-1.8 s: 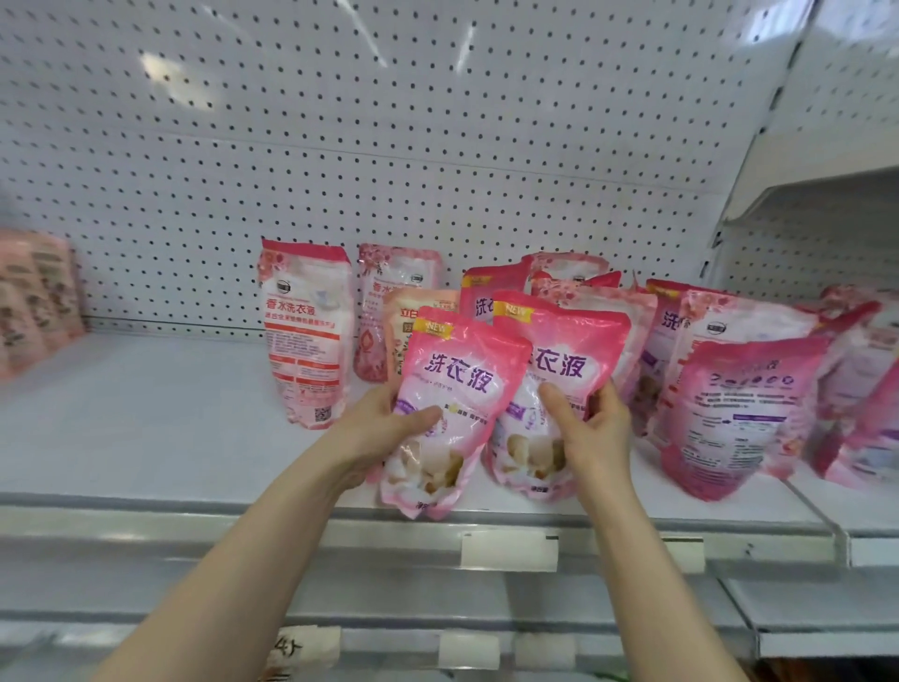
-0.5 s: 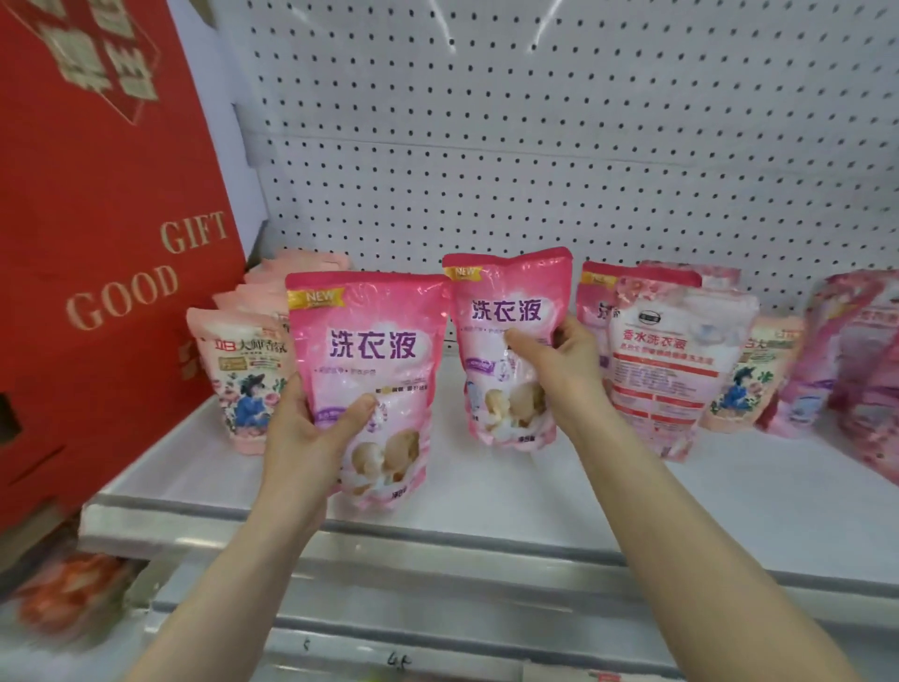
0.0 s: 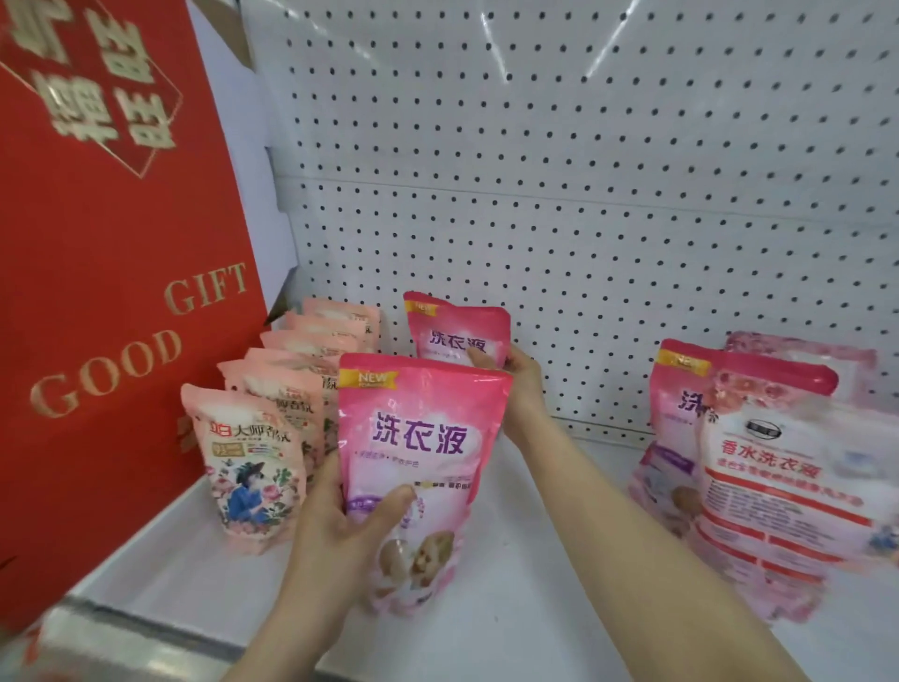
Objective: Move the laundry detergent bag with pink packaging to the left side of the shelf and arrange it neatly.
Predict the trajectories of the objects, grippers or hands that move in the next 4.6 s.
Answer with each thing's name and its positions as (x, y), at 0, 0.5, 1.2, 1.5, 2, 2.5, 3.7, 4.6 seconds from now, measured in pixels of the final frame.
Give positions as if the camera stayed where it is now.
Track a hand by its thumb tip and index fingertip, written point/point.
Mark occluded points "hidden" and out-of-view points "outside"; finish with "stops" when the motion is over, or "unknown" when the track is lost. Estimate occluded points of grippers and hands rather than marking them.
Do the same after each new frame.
bright pink detergent pouch: (458, 345) (453, 315) stops
bright pink detergent pouch: (416, 478) (433, 447) (442, 392) (437, 396) (417, 334) stops
bright pink detergent pouch: (681, 436) (681, 436) (681, 436) (681, 436) (681, 436) (719, 444) outside outside
pale pink pouch with red stripes: (787, 492) (787, 492) (787, 492) (787, 492) (774, 502) outside hidden outside
left hand: (411, 498)/(388, 448) (430, 465)/(406, 422) (446, 445)/(410, 387) (438, 457)/(413, 398) (592, 520)/(583, 457) (720, 460)/(667, 409) outside outside
right hand: (470, 355)/(472, 358) (446, 332)/(451, 336) (453, 323)/(453, 318) (489, 342)/(479, 310) (851, 448)/(869, 410) outside outside outside

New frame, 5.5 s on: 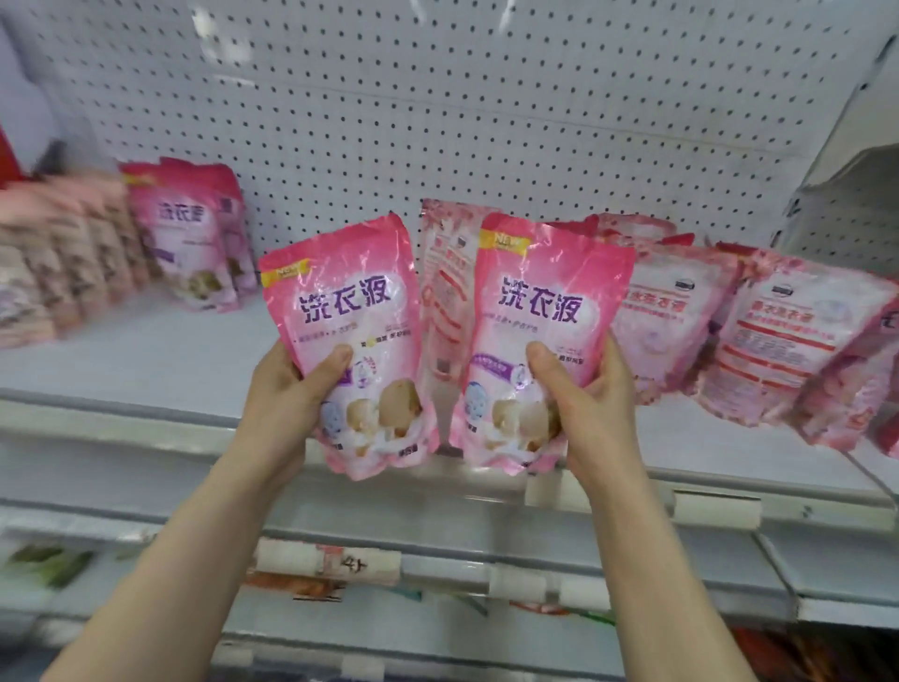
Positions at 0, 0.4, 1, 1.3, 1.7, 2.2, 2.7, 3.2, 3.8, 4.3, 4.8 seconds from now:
bright pink detergent pouch: (354, 347) (91, 296) outside (11, 278) (29, 279) (87, 285) (137, 266) (143, 275) (139, 266) (155, 274) (149, 280)
bright pink detergent pouch: (537, 345) (307, 285) (181, 242) (183, 255) (178, 252) (164, 186) stops
left hand: (346, 351)/(345, 325) (63, 297)/(57, 264) outside outside outside (48, 277)/(44, 248) (121, 300)/(63, 223) (141, 332)/(18, 223) (151, 328)/(33, 221) (145, 345)/(97, 251) (132, 336)/(120, 293)
right hand: (530, 352)/(556, 316) (289, 287)/(324, 254) (160, 241)/(185, 217) (177, 228)/(189, 219) (173, 184)/(168, 175) (94, 140)/(98, 133) (138, 176)/(148, 204) (176, 182)/(173, 186) (133, 143)/(140, 163) (139, 192)/(160, 196) (266, 289)/(267, 273)

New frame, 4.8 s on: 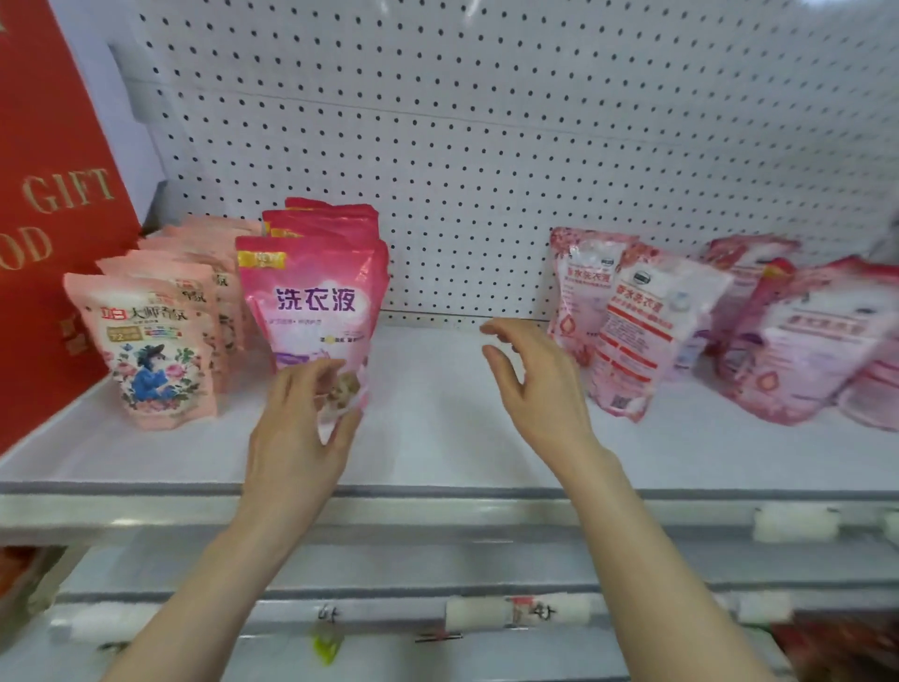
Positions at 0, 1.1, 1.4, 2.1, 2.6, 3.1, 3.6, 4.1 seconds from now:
bright pink detergent pouch: hidden (729, 305) (737, 319) (766, 368) (773, 368) (759, 367) (728, 378) (420, 458)
bright pink detergent pouch: hidden outside outside outside outside outside outside (718, 440)
pale pink floral detergent pouch: (808, 345) (808, 345) (806, 347) (729, 326) stops
left hand: (355, 412)/(340, 365) (722, 336)/(701, 282) (739, 321)/(718, 312) (758, 376)/(719, 362) (771, 370)/(744, 358) (756, 377)/(733, 359) (735, 389)/(691, 363) (436, 471)/(392, 416)
right hand: (493, 348)/(485, 330) (876, 353)/(884, 349) (835, 386)/(831, 366) (774, 352)/(775, 354) (893, 348)/(873, 344) (851, 382)/(871, 363) (897, 391)/outside (628, 430)/(663, 386)

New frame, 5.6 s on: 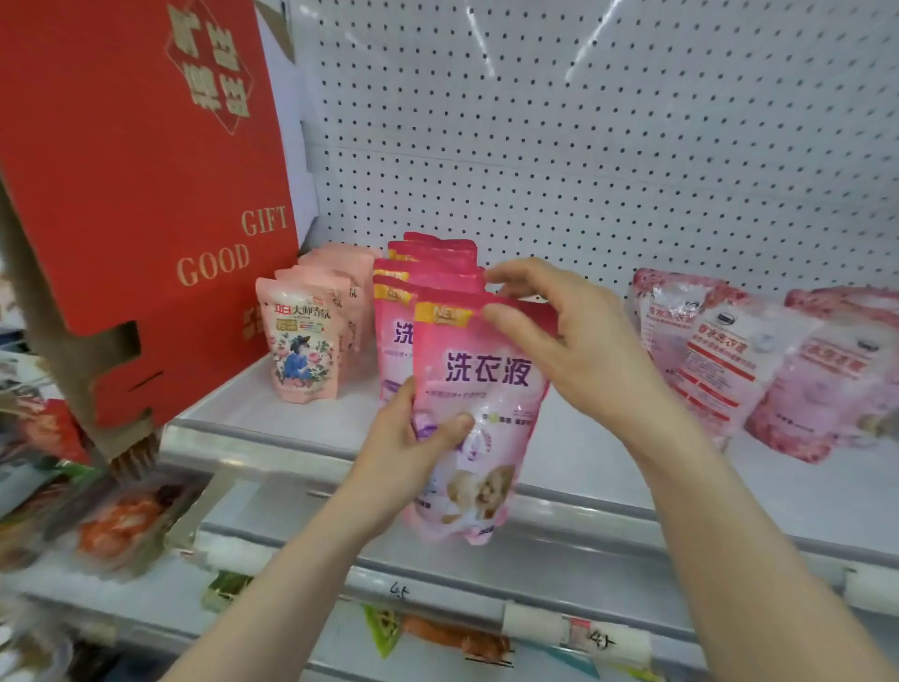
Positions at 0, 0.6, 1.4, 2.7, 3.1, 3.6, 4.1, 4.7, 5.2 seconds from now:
bright pink detergent pouch: (428, 250) (428, 250) (439, 274) stops
bright pink detergent pouch: (475, 415) (584, 306) (516, 305) (512, 298) stops
left hand: (471, 417)/(456, 379) (464, 217)/(470, 205) (451, 250)/(448, 251) (636, 480)/(646, 481) (829, 517)/(843, 503) (842, 511)/(843, 492) outside outside outside
right hand: (491, 303)/(488, 286) (600, 233)/(593, 243) (519, 249)/(517, 257) (792, 516)/(786, 499) outside outside/(889, 376) outside outside outside

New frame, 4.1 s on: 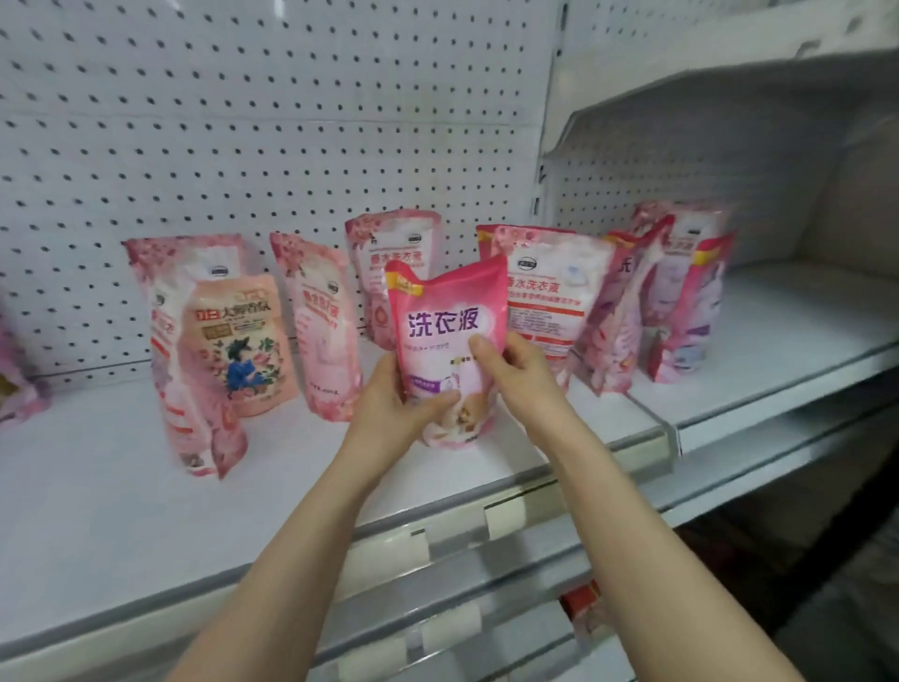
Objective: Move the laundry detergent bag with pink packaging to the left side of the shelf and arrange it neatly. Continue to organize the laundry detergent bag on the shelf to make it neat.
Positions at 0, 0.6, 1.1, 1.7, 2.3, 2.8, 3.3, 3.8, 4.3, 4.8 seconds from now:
bright pink detergent pouch: (448, 352) (458, 360) (454, 346) (469, 449) outside outside outside outside outside outside
bright pink detergent pouch: (691, 309) (706, 304) (707, 305) (648, 401) (185, 600) outside outside outside stops
left hand: (459, 398)/(419, 356) (472, 376)/(451, 349) (476, 356)/(454, 344) (479, 460)/(460, 444) outside outside outside outside outside outside
right hand: (473, 339)/(465, 333) (698, 313)/(748, 291) (666, 308)/(676, 295) (605, 394)/(604, 368) (145, 586)/(188, 527) outside outside outside outside outside

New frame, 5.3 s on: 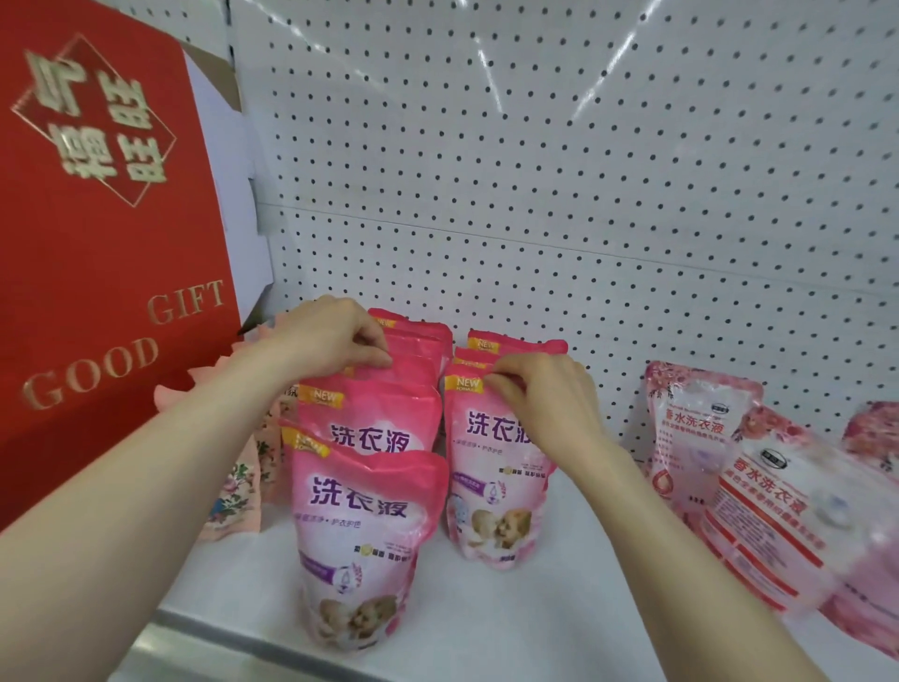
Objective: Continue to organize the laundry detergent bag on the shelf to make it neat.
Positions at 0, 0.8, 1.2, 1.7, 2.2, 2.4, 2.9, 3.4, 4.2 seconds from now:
bright pink detergent pouch: (372, 422) (372, 422) (372, 422) (384, 424) (362, 386) (362, 386) (362, 386) (362, 386) hidden
bright pink detergent pouch: (400, 368) (395, 366) (378, 371) (378, 371) (378, 371) (378, 371) (378, 371) (378, 371) hidden
bright pink detergent pouch: (360, 537) (360, 537) (360, 537) (360, 537) (383, 507) (392, 479) (394, 452) (361, 429) (361, 429)
bright pink detergent pouch: (499, 464) (491, 463) (496, 466) (506, 471) (497, 524) (497, 524) (497, 524) (497, 524) hidden
left hand: (394, 363)/(382, 364) (382, 358)/(378, 355) (388, 359)/(389, 350) (374, 388)/(375, 382) (275, 490)/(255, 451) (370, 653)/(326, 539) (353, 636)/(311, 533) outside/(350, 607) outside
right hand: (486, 369)/(484, 375) (502, 392)/(529, 414) (499, 394)/(510, 400) (520, 410)/(536, 423) (370, 455)/(378, 451) (352, 440)/(358, 440) (361, 427)/(359, 438) (629, 623)/(620, 585) outside

